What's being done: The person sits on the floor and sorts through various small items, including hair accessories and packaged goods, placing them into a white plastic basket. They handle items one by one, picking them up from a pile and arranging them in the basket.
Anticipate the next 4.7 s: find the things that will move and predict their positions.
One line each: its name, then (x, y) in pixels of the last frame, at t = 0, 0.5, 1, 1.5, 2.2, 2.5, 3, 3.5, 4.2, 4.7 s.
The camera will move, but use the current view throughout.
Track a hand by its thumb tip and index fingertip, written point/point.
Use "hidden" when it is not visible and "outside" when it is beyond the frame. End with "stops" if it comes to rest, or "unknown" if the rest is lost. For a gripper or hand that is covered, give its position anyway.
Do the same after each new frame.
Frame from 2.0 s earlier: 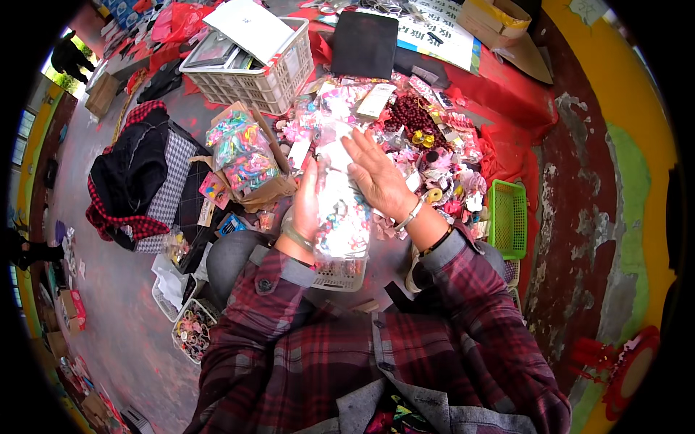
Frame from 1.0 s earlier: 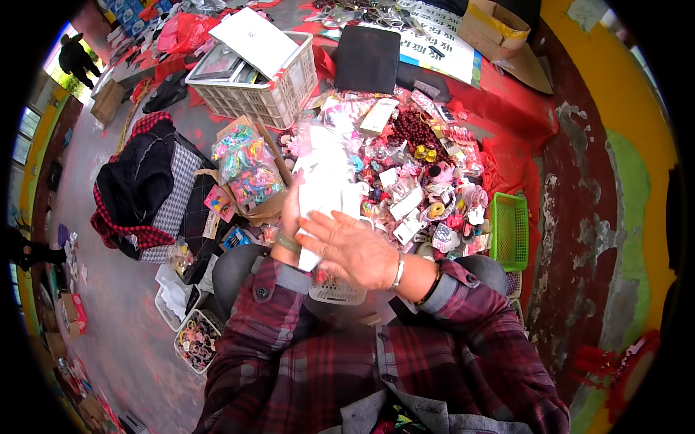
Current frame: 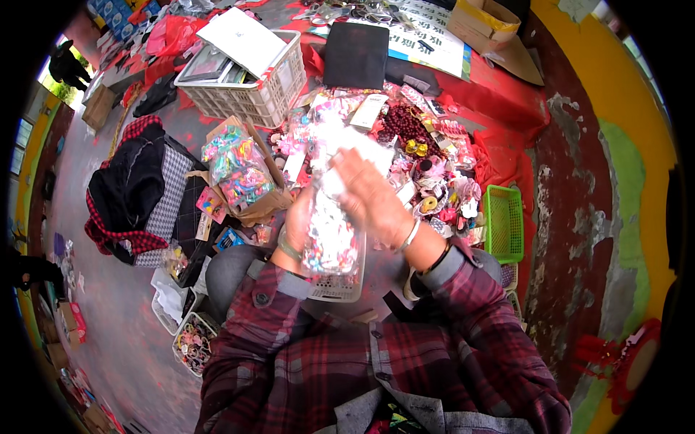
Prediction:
clear packet of colorful hair clips: (331, 204) (332, 204) (319, 191) (346, 185) (309, 186) (321, 191) (296, 182) (313, 187) stops
white wiping cloth: (361, 152) (351, 156) (364, 169) (377, 203) (370, 176) (373, 174) (359, 176) (378, 188) (367, 182) (365, 185)
left hand: (311, 179)/(342, 170) (316, 181)/(342, 175) (303, 171)/(327, 165) (316, 173)/(318, 167) (286, 173)/(318, 158) (293, 174)/(320, 164) (268, 168)/(303, 152) (292, 169)/(327, 154) (298, 173)/(329, 158) (292, 173)/(324, 156)
right hand: (340, 202)/(332, 163) (342, 194)/(341, 155) (395, 144)/(372, 143) (350, 187)/(343, 171) (396, 142)/(377, 141) (394, 145)/(384, 137) (386, 157)/(385, 152) (392, 168)/(383, 167) (386, 176)/(385, 172) (373, 180)/(377, 175)

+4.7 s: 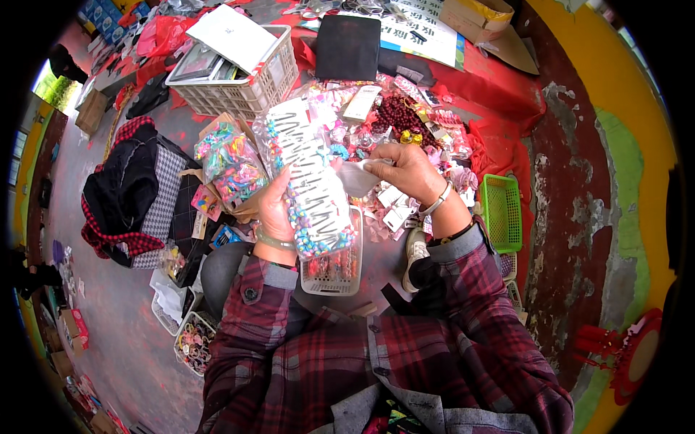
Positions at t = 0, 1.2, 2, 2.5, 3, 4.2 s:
clear packet of colorful hair clips: (305, 178) (312, 184) (325, 186) (319, 187) (335, 198) (329, 191)
white wiping cloth: (359, 177) (391, 159) (320, 198) (314, 199) (323, 172) (322, 173)
left hand: (284, 166)/(316, 148) (296, 166)/(323, 160) (318, 179)/(347, 172) (300, 185)/(329, 170) (303, 179)/(320, 159) (303, 177)/(330, 158)
right hand: (367, 171)/(371, 166) (407, 138)/(406, 146) (369, 246)/(344, 240) (341, 233)/(338, 225) (318, 199)/(317, 160) (321, 203)/(323, 167)

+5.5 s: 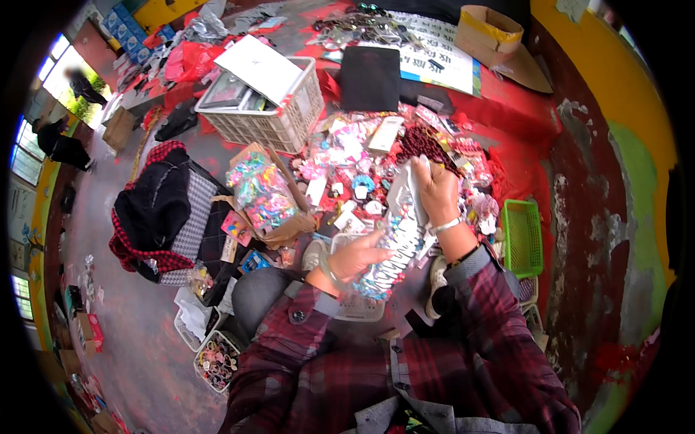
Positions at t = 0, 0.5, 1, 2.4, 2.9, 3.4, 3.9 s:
clear packet of colorful hair clips: (395, 239) (370, 219) (331, 192) (336, 191) (377, 257) (377, 257) (391, 231)
white wiping cloth: (404, 187) (405, 173) (323, 234) (333, 227) (377, 199) (395, 213) (423, 170)
left hand: (389, 251)/(394, 228) (357, 218)/(374, 213) (298, 202)/(341, 191) (313, 224)/(336, 207) (355, 217)/(372, 200) (360, 218)/(382, 217) (381, 233)/(391, 217)
right hand: (413, 161)/(420, 178) (439, 160)/(422, 171) (343, 275)/(320, 251) (343, 264)/(327, 234) (368, 202)/(405, 147) (397, 191)/(396, 173) (450, 143)/(437, 162)

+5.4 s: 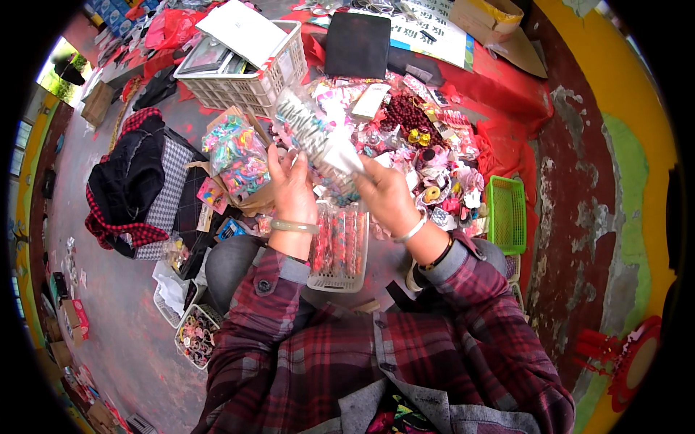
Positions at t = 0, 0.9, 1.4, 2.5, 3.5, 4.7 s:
clear packet of colorful hair clips: (318, 144) (316, 155) (328, 157) (354, 198) (348, 189) (347, 201)
white wiping cloth: (346, 163) (302, 204) (298, 208) (393, 147) (375, 159) (347, 143)
left hand: (297, 153)/(286, 143) (289, 165)/(333, 147) (308, 183)/(325, 161) (338, 180)/(359, 168) (347, 176)/(350, 162) (327, 179)/(346, 168)
right hand: (353, 183)/(348, 167) (319, 225)/(304, 189) (322, 225)/(311, 185) (403, 129)/(383, 128) (387, 143)/(375, 142) (349, 166)/(359, 131)

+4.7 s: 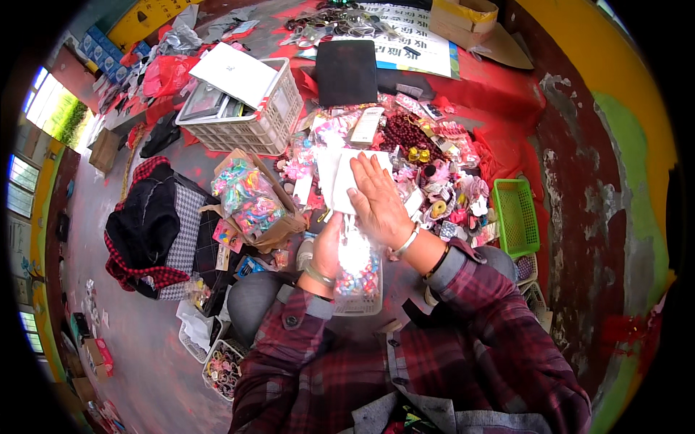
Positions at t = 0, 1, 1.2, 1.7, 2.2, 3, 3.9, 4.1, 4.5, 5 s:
clear packet of colorful hair clips: (354, 230) (374, 233) (374, 226) (362, 223) (304, 213) (342, 245) (321, 257) (340, 223) (357, 195) (370, 192)
white wiping cloth: (345, 177) (347, 185) (350, 176) (354, 171) (316, 253) (339, 190) (383, 231) (395, 229) (402, 226) (401, 236)
left hand: (332, 211)/(350, 198) (337, 216)/(355, 205) (332, 215)/(349, 199) (314, 199)/(336, 188) (281, 193)/(314, 178) (324, 204)/(348, 189) (314, 179)/(337, 170) (330, 206)/(340, 205) (372, 293)/(377, 283) (371, 297)/(371, 290)
right hand: (350, 198)/(355, 163) (354, 197)/(358, 166) (359, 183)/(362, 163) (370, 172)/(358, 162) (331, 272)/(305, 249) (350, 210)/(342, 176) (357, 198)/(349, 199) (367, 198)/(367, 200) (383, 192)/(395, 200) (381, 210)/(392, 212)

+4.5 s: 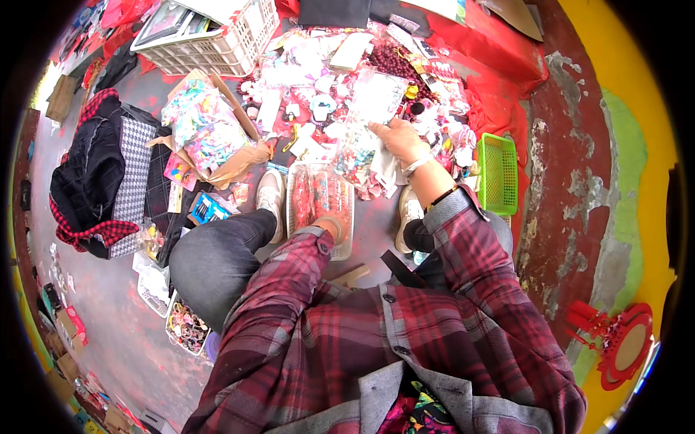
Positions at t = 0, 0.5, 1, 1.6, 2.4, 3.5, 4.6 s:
clear packet of colorful hair clips: (367, 128) (365, 136) (333, 199) (334, 198) (335, 191) (338, 203) (338, 203)
second clear packet of colorful hair clips: (307, 55) (307, 55) (307, 55) (307, 55) (307, 55) (307, 55) (330, 57)
left hand: (340, 236)/(345, 224) (338, 239)/(338, 231) (325, 236)/(328, 223) (323, 237)/(328, 221) (332, 233)/(340, 223) (285, 172)/(295, 144) (267, 167)/(279, 135)
right hand: (369, 125)/(380, 135) (361, 145)/(372, 148) (341, 204)/(351, 202) (338, 198)/(346, 199) (335, 207)/(336, 204) (296, 96)/(294, 81) (334, 92)/(348, 73)

